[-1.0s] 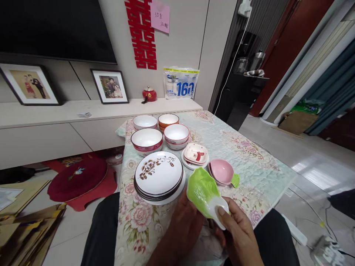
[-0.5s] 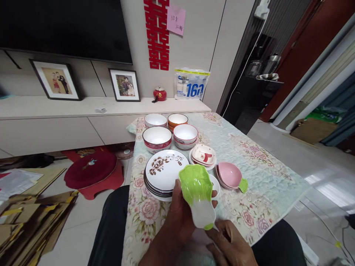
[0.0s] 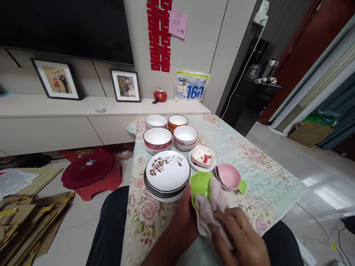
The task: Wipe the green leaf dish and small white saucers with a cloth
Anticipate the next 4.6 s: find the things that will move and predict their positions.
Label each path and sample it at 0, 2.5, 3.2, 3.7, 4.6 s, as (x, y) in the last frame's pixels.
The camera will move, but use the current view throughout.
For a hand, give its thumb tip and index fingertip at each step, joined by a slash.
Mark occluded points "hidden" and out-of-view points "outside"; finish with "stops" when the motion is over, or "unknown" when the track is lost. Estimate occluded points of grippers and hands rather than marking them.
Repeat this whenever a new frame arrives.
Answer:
green and white leaf-shaped dish: (202, 194) (220, 210) (207, 177) (197, 164) (204, 173)
pale pink cloth: hidden (223, 184) (210, 162) (203, 173) (210, 148)
left hand: (193, 181)/(213, 181) (215, 198)/(218, 180) (200, 159)/(205, 149) (187, 158)/(199, 148) (195, 163)/(201, 148)

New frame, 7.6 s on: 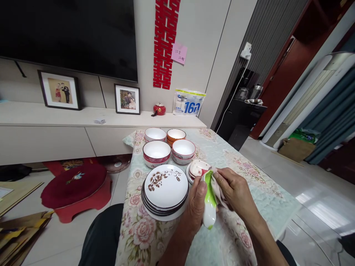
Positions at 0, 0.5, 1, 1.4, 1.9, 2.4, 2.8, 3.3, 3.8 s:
green and white leaf-shaped dish: (210, 198) (210, 200) (214, 195) (212, 195) (205, 183) (213, 202) (214, 194) (222, 202) (218, 192)
pale pink cloth: (219, 191) (219, 191) (224, 189) (220, 191) (219, 188) (222, 188) (234, 181) (227, 180) (218, 189)
left hand: (205, 180)/(208, 168) (207, 180)/(210, 172) (206, 184)/(213, 172) (215, 193)/(215, 173) (208, 187)/(208, 168) (208, 181)/(217, 177) (204, 181)/(211, 174) (216, 192)/(218, 178) (216, 186)/(215, 171)
right hand: (215, 174)/(210, 175) (214, 173)/(209, 174) (221, 174)/(216, 172) (215, 174)/(211, 173) (219, 177)/(216, 180) (222, 180)/(212, 176) (236, 168)/(230, 164) (232, 178)/(227, 179) (224, 195)/(224, 202)

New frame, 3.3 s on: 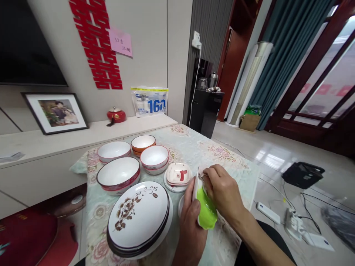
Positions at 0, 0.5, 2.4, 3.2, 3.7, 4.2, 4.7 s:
green and white leaf-shaped dish: (204, 205) (198, 197) hidden (193, 186) (206, 196) (208, 204) (206, 191)
pale pink cloth: (204, 180) (197, 193) (202, 183) (196, 202) (208, 168) (204, 180) (213, 181)
right hand: (208, 176)/(204, 178) (204, 196)/(206, 204) (205, 183)/(200, 186) (202, 197)/(201, 205) (211, 170)/(206, 169) (206, 179)/(198, 175) (211, 174)/(204, 165)

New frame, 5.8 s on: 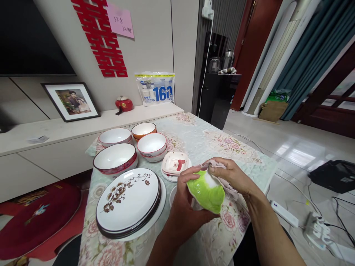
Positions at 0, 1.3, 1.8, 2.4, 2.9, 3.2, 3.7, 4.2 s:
green and white leaf-shaped dish: (206, 191) hidden (210, 187) (210, 183) (213, 195) (203, 179) (208, 187) (201, 177)
pale pink cloth: (219, 174) (193, 185) (212, 164) (223, 168) (224, 178) (216, 174) (220, 180) (216, 181)
left hand: (223, 218)/(200, 179) (213, 195)/(211, 199) (217, 197)/(218, 201) (213, 196)/(214, 199) (215, 197)/(218, 195) (204, 189)/(206, 183) (209, 194)/(211, 190) (200, 186)/(199, 180)
right hand: (208, 168)/(205, 168) (193, 190)/(189, 192) (212, 160)/(208, 168) (220, 150)/(215, 158) (220, 161)/(216, 167) (216, 156)/(209, 156) (220, 156)/(212, 159) (210, 158)/(209, 168)

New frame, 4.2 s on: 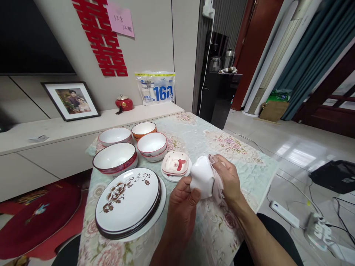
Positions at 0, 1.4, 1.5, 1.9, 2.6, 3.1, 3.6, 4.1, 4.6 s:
green and white leaf-shaped dish: (202, 177) (199, 178) (186, 173) (184, 171) (188, 175) (205, 184) (198, 187) (199, 176) (203, 173)
pale pink cloth: (217, 181) (213, 163) (198, 164) (199, 172) (194, 170) (217, 171) (199, 170) (218, 176) (225, 174)
left hand: (201, 187)/(200, 180) (199, 183)/(199, 173) (188, 176)/(186, 167) (185, 176)/(183, 168) (188, 178)/(189, 169) (208, 189)/(211, 186) (206, 187)/(208, 181) (194, 182)/(193, 174) (208, 188)/(190, 165)
right hand: (211, 158)/(210, 168) (215, 161)/(209, 153) (198, 174)/(198, 153) (199, 171)/(199, 163) (201, 173)/(197, 171) (215, 158)/(212, 159) (206, 171)/(198, 165) (215, 154)/(211, 154) (220, 152)/(216, 151)

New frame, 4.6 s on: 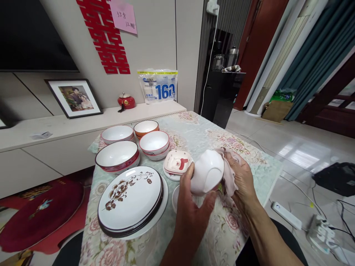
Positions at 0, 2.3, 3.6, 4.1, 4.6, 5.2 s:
green and white leaf-shaped dish: (207, 172) hidden (201, 191) (203, 197) (201, 191) (198, 184)
pale pink cloth: (229, 174) (191, 187) (198, 189) (200, 165) (202, 166) (208, 168)
right hand: (225, 151)/(220, 151) (197, 196)/(192, 195) (198, 202)/(189, 192) (207, 169)/(199, 162) (200, 177)/(197, 178) (205, 174)/(203, 174)

